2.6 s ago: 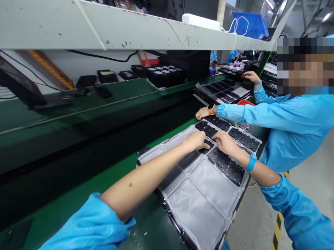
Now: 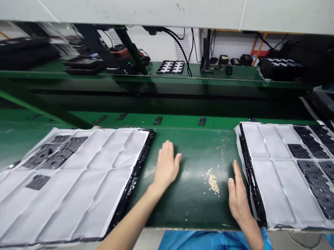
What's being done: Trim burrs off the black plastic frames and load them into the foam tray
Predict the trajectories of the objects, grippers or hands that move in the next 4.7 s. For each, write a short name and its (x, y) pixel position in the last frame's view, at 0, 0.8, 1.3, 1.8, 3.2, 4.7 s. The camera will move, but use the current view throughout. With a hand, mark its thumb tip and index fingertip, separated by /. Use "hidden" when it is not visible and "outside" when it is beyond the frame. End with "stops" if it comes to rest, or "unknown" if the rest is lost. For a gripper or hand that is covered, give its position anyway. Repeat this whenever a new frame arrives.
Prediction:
black plastic frame: (158, 121) (158, 121) (158, 121) (158, 121) (200, 143) (214, 175)
left hand: (181, 156)/(174, 144) (218, 192)/(226, 175) (225, 188)/(221, 166) (199, 171)/(201, 157) (204, 150)/(199, 156) (214, 180)/(208, 188)
right hand: (232, 180)/(236, 163) (223, 181)/(231, 164) (234, 181)/(237, 165) (227, 179)/(232, 162) (219, 158)/(218, 148) (221, 174)/(215, 180)

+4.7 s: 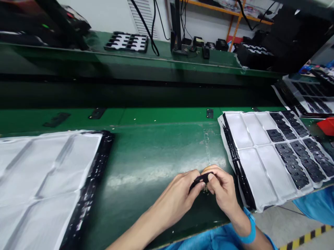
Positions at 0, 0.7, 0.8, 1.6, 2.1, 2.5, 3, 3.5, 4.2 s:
black plastic frame: (202, 180) (195, 178) (195, 180) (198, 177) (196, 182) (197, 183) (202, 182) (204, 176) (202, 177)
left hand: (202, 181)/(196, 192) (195, 182)/(192, 190) (195, 182)/(195, 190) (198, 178)/(193, 189) (191, 173)/(194, 189) (193, 172)/(195, 191) (199, 180)/(199, 192) (202, 180)/(205, 175) (201, 178)/(203, 185)
right hand: (209, 174)/(203, 181) (205, 184)/(199, 174) (206, 177)/(199, 176) (205, 180)/(200, 179) (203, 183)/(199, 194) (203, 183)/(198, 194) (207, 182)/(203, 191) (213, 174)/(210, 186) (212, 174)/(207, 173)

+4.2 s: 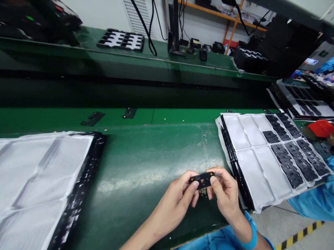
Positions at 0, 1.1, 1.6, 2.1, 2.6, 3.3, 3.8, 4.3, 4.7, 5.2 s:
black plastic frame: (202, 180) (200, 186) (202, 187) (200, 188) (197, 189) (182, 190) (154, 147) stops
black plastic frame: (93, 119) (93, 119) (93, 119) (93, 119) (93, 119) (93, 119) (93, 119) (141, 108) (128, 109) (181, 163)
left hand: (201, 181)/(203, 188) (197, 188)/(199, 197) (196, 189)/(199, 193) (195, 184)/(198, 191) (189, 182)/(197, 188) (175, 184)/(176, 185) unknown
right hand: (211, 176)/(206, 176) (208, 178)/(206, 182) (211, 177)/(211, 185) (209, 181)/(206, 186) (206, 187)/(201, 185) (189, 185)/(188, 183) (189, 181)/(187, 178) (192, 181)/(187, 181) (191, 185)/(187, 187) (199, 164)/(194, 157)

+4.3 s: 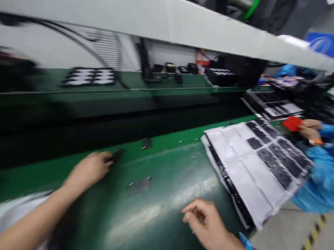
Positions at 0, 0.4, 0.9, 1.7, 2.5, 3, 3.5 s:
black plastic frame: (115, 157) (99, 160) (163, 216) (195, 218) (198, 216) (195, 214) (192, 216)
left hand: (124, 153)/(117, 152) (125, 154)/(121, 151) (175, 204)/(166, 224) (194, 219)/(188, 238) (198, 222)/(192, 237) (194, 219)/(190, 232) (192, 218)/(191, 227)
right hand: (188, 216)/(183, 218) (188, 221)/(184, 224) (190, 198)/(185, 189) (205, 208)/(196, 213) (206, 204)/(199, 215) (204, 204)/(197, 213) (203, 208)/(197, 213)

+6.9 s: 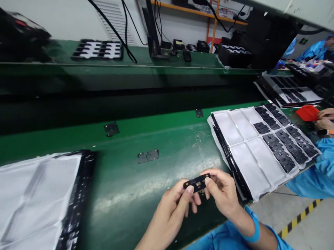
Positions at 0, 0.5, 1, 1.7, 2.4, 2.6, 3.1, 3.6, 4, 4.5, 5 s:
black plastic frame: (197, 183) (197, 184) (197, 185) (197, 185) (194, 189) (194, 190) (193, 191) (190, 195) (179, 196) (145, 157) (147, 158)
black plastic frame: (199, 112) (199, 112) (199, 112) (199, 112) (199, 112) (199, 112) (199, 112) (199, 112) (199, 112) (199, 112) (150, 119)
left hand: (196, 187)/(198, 200) (195, 186)/(196, 201) (194, 189)/(195, 201) (195, 187)/(193, 203) (186, 185)/(185, 206) (186, 186)/(185, 205) (184, 186)/(180, 206) (180, 191)/(179, 213) (167, 193)/(169, 199) (140, 160)/(140, 159) (159, 121)/(151, 120)
right hand: (205, 178)/(198, 179) (205, 176)/(199, 180) (205, 176)/(201, 183) (203, 175)/(202, 184) (203, 180)/(200, 187) (201, 181)/(198, 187) (198, 185)/(194, 186) (194, 183)/(194, 191) (184, 187)/(183, 188) (182, 186)/(181, 185) (186, 183)/(184, 185)

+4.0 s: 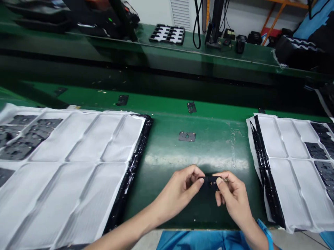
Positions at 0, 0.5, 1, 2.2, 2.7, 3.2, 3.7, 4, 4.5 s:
black plastic frame: (210, 183) (186, 136) stops
black plastic frame: (261, 110) (261, 110) (199, 103) (243, 178) (239, 177) (233, 174) (229, 174) stops
left hand: (203, 177)/(202, 181) (182, 137)/(181, 136) (202, 108)/(195, 105) (234, 180)/(228, 190) (231, 181)/(225, 190) (228, 177)/(223, 186) (220, 166)/(215, 180) (219, 165)/(213, 179) (219, 168)/(216, 180)
right hand: (217, 177)/(213, 177) (215, 176)/(210, 174) (218, 175)/(212, 175) (253, 176)/(240, 178) (246, 174)/(234, 178) (242, 174)/(232, 174) (235, 179)/(227, 175) (235, 180)/(225, 175) (236, 176)/(228, 176)

